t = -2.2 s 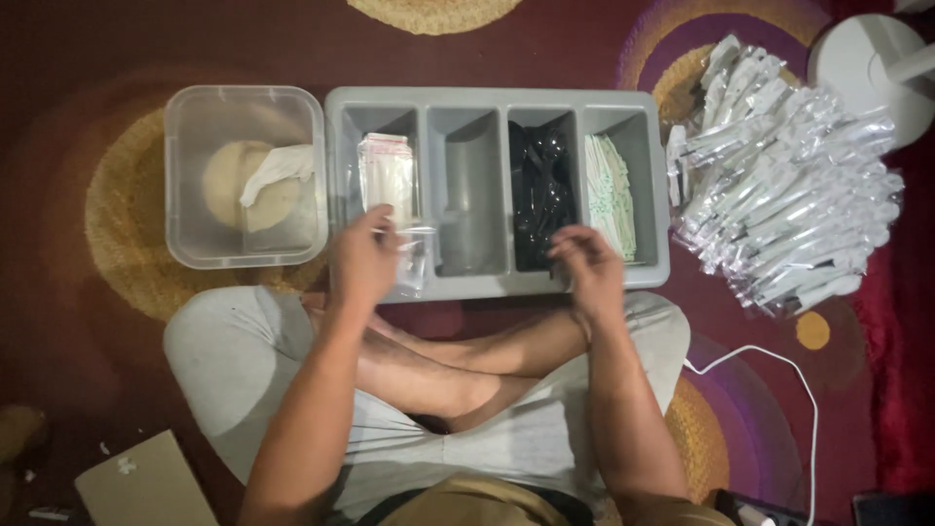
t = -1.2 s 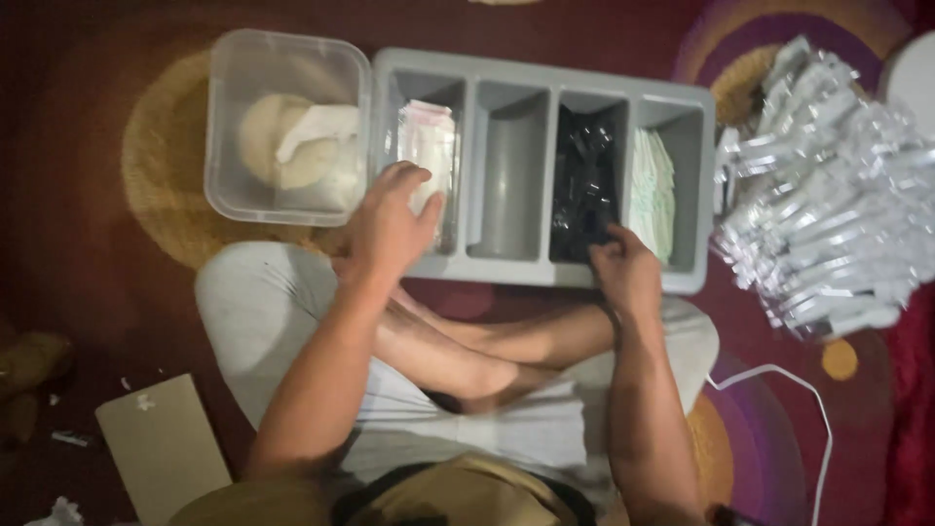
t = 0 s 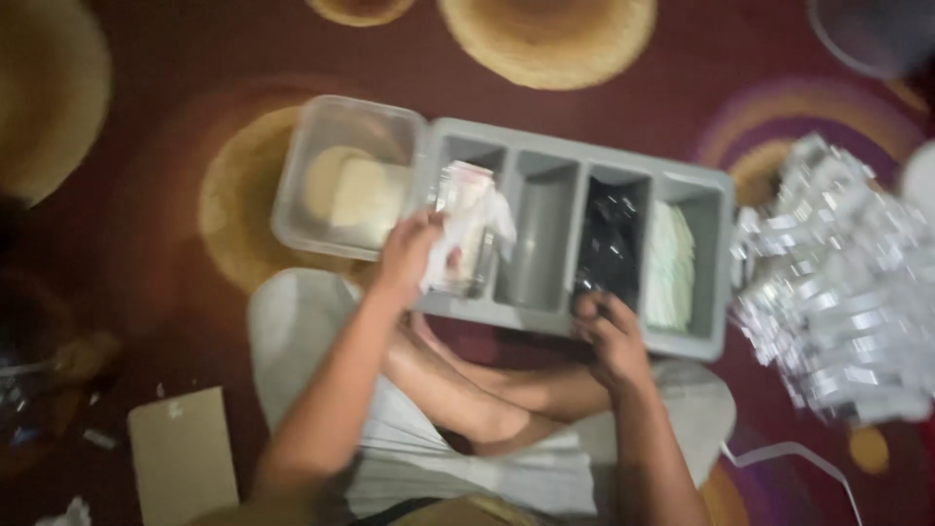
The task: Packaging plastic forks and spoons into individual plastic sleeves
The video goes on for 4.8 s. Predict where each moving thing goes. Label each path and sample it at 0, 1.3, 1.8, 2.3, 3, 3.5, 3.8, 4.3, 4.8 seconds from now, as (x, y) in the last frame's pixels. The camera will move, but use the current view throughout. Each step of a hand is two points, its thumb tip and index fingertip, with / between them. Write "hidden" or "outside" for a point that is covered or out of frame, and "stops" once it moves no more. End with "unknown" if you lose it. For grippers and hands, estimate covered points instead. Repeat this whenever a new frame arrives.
white paper napkin: (470, 229) (553, 311) (531, 335) (561, 318) (521, 269) (548, 270) (554, 298) (579, 332) (574, 336)
black plastic spork: (592, 292) (634, 289) (583, 318) (652, 293) (547, 293) (541, 290) (550, 310) (556, 351) (558, 348)
left hand: (444, 230)/(444, 232) (551, 323)/(549, 289) (545, 314)/(538, 312) (545, 301)/(541, 295) (519, 279)/(511, 260) (546, 313)/(527, 262) (551, 325)/(541, 267) (557, 365)/(562, 303) (558, 364)/(564, 320)
right hand: (580, 321)/(581, 307) (579, 302)/(580, 293) (540, 333)/(556, 302) (602, 305)/(599, 299) (541, 333)/(534, 326) (530, 334)/(540, 331) (592, 307)/(568, 304) (598, 300)/(596, 298) (594, 294)/(590, 305)

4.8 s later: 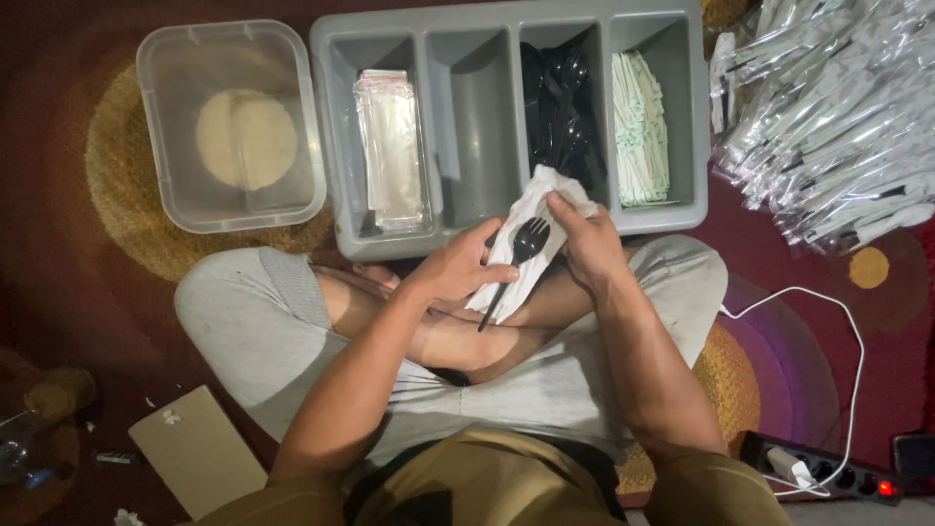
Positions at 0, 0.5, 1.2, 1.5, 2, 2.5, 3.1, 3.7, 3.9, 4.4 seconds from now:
white paper napkin: (532, 241) (505, 237) (513, 204) (507, 213) (502, 214) (495, 216) (478, 237) (493, 218) (495, 212) (498, 211)
black plastic spork: (517, 259) (497, 274) (509, 247) (511, 257) (514, 263) (514, 262) hidden hidden hidden hidden
left hand: (520, 276)/(519, 225) (510, 247)/(503, 196) (498, 225)/(485, 185) (480, 219)/(477, 193) (464, 207)/(463, 203) (474, 209)/(469, 202) (473, 218)/(475, 219) (474, 216)/(461, 212) (472, 220)/(467, 227) (474, 216)/(484, 207)
right hand: (543, 189)/(542, 203) (517, 230)/(504, 203) (507, 239)/(510, 202) (496, 241)/(499, 214) (497, 245)/(496, 218) (492, 249)/(490, 227) (483, 263)/(473, 255) (493, 247)/(483, 237) (496, 242)/(490, 228) (485, 244)/(484, 237)

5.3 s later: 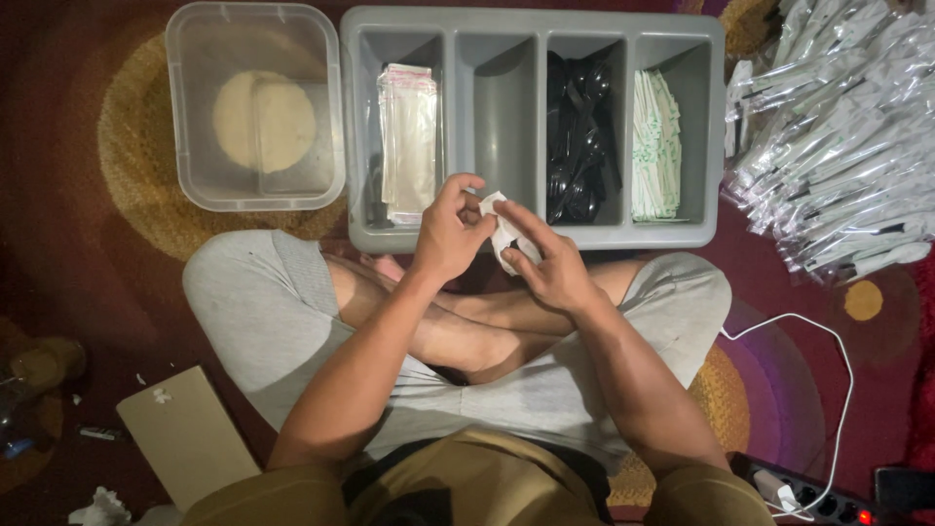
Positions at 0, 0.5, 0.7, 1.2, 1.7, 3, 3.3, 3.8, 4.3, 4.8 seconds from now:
white paper napkin: (505, 231) (502, 228) (499, 227) (527, 216) (552, 197) (562, 195) (564, 193) (571, 192) (575, 189) (576, 186)
black plastic spork: (513, 245) (510, 244) (510, 252) (514, 239) (535, 216) (552, 205) (557, 201) (566, 198) stops
left hand: (490, 220)/(479, 189) (489, 200)/(488, 198) (488, 199)/(490, 190) (505, 208)/(496, 189) (514, 226)/(514, 218) (532, 253)/(524, 250) (549, 262)/(524, 227) (521, 229)/(520, 233) (527, 245)/(531, 247) (531, 243)/(530, 233)
right hand: (501, 253)/(502, 199) (500, 257)/(516, 196) (526, 245)/(532, 205) (526, 235)/(521, 203) (553, 215)/(555, 180) (537, 225)/(566, 178) (539, 219)/(572, 172) (548, 211)/(585, 165) stops

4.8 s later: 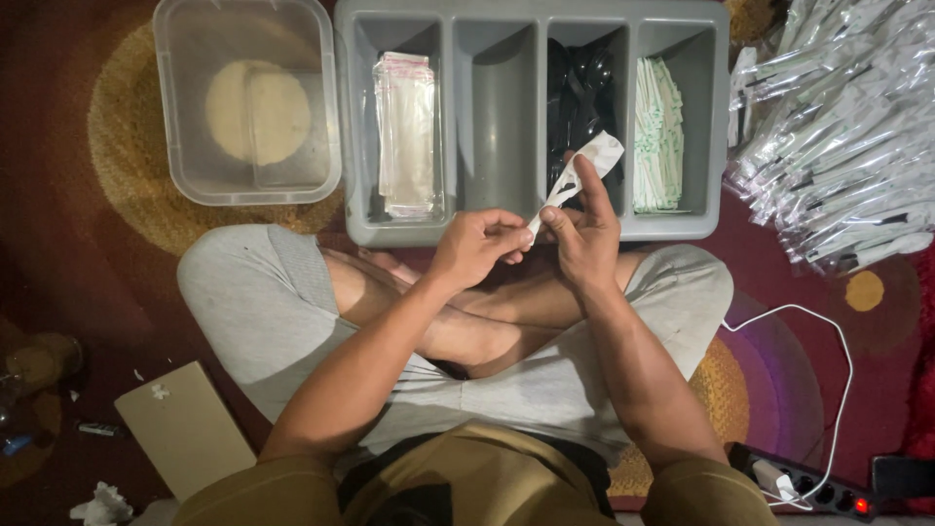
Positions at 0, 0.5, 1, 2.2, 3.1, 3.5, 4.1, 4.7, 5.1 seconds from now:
white paper napkin: (576, 178) (575, 177) (577, 180) (553, 187) (613, 177) (588, 183) (557, 188) stops
black plastic spork: (567, 188) (569, 185) (569, 189) (548, 196) (607, 183) (583, 193) (553, 194) (547, 199) (547, 203)
clear plastic sleeve: hidden hidden (404, 135) (493, 156) (492, 167) (456, 74) (516, 189) stops
left hand: (530, 236)/(528, 226) (527, 224)/(523, 240) (409, 169)/(410, 159) (514, 238)/(516, 169) (500, 96)/(504, 87) (443, 52)/(437, 61) (502, 217)/(487, 205) (517, 224)/(502, 218) (511, 221)/(510, 214)
right hand: (545, 209)/(586, 158) (544, 210)/(588, 155) (551, 212)/(591, 158) (544, 213)/(558, 166) (594, 202)/(626, 154) (569, 213)/(590, 163) (548, 211)/(568, 166) (532, 216)/(555, 168) (534, 219)/(555, 168)

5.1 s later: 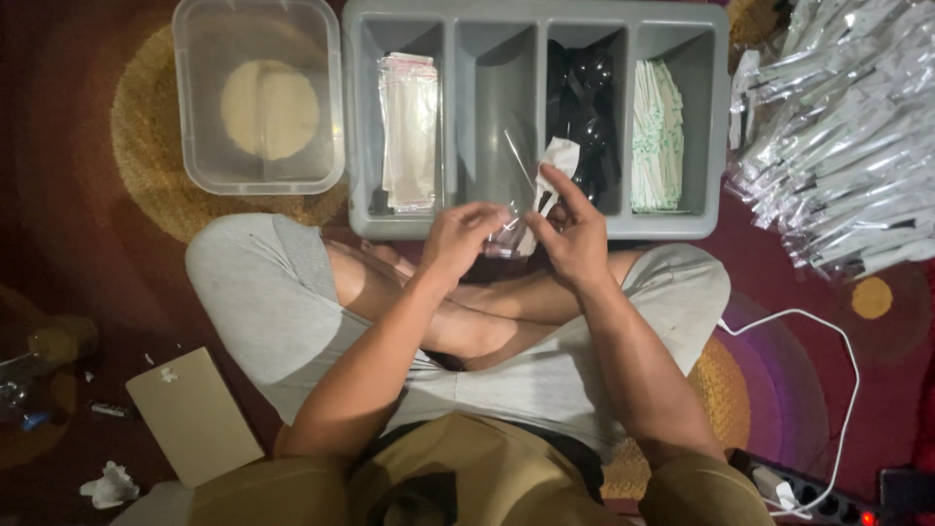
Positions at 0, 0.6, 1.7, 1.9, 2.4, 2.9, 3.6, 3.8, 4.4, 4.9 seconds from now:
white paper napkin: (548, 186) (502, 250) (502, 251) (508, 246) (510, 246) (515, 246) (512, 249) (504, 241) (489, 202) (476, 198)
black plastic spork: (544, 199) (505, 256) (506, 255) (510, 251) (511, 250) (516, 249) (515, 251) (511, 244) (502, 209) (484, 207)
clear plastic sleeve: (513, 190) (458, 161) (468, 154) (468, 154) (478, 154) (470, 164) (459, 170) (461, 183) stops
left hand: (507, 216)/(507, 209) (467, 179)/(461, 181) (481, 189)/(479, 195) (480, 191)/(480, 196) (485, 194)/(485, 197) (489, 199)/(486, 200) (489, 203)/(484, 188) (493, 216)/(486, 198) (495, 202)/(485, 203) (489, 194)/(483, 196)
right hand: (530, 214)/(551, 164) (506, 268)/(484, 231) (508, 272)/(485, 236) (517, 271)/(496, 236) (518, 271)/(496, 239) (521, 264)/(500, 233) (526, 263)/(505, 239) (522, 257)/(520, 220) (528, 226)/(541, 215) (521, 234)/(528, 221)

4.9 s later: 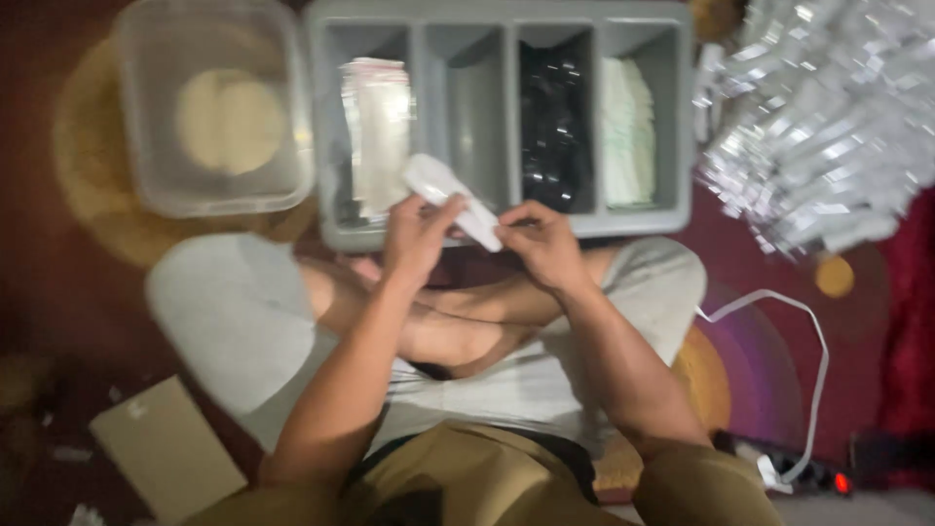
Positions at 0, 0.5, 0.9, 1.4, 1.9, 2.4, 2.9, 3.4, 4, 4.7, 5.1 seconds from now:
white paper napkin: (450, 200) (445, 197) (446, 197) (438, 189) (451, 195) (446, 191) (441, 182) (439, 191) (404, 178) (413, 179) (439, 200)
black plastic spork: (459, 209) (455, 206) (454, 205) (449, 198) (459, 204) (457, 200) (455, 194) (450, 200) (419, 178) (426, 180) (453, 206)
clear plastic sleeve: (435, 186) (427, 178) (426, 178) (404, 168) (433, 179) (423, 175) (420, 167) (416, 177) (385, 166) (390, 167) (424, 190)
green and white wrapped toothpick: hidden hidden (627, 189) (512, 222) (485, 220) (481, 206) (471, 199) (478, 203) (503, 205) (497, 210) (486, 206)
left hand: (464, 196)/(457, 198) (460, 191)/(447, 201) (459, 187)/(446, 202) (450, 182)/(441, 189) (475, 194)/(464, 203) (462, 187)/(455, 196) (483, 203)/(472, 210) (446, 179)/(438, 165) (405, 163)/(401, 155) (415, 168)/(408, 157) (467, 195)/(458, 180)
right hand: (499, 233)/(504, 220) (626, 184)/(632, 171) (628, 187)/(629, 181) (526, 232)/(528, 220) (499, 230)/(502, 222) (502, 219)/(513, 205) (501, 217)/(508, 215) (502, 219)/(510, 213) (531, 220)/(539, 212) (528, 225)/(536, 215) (505, 222)/(522, 214)

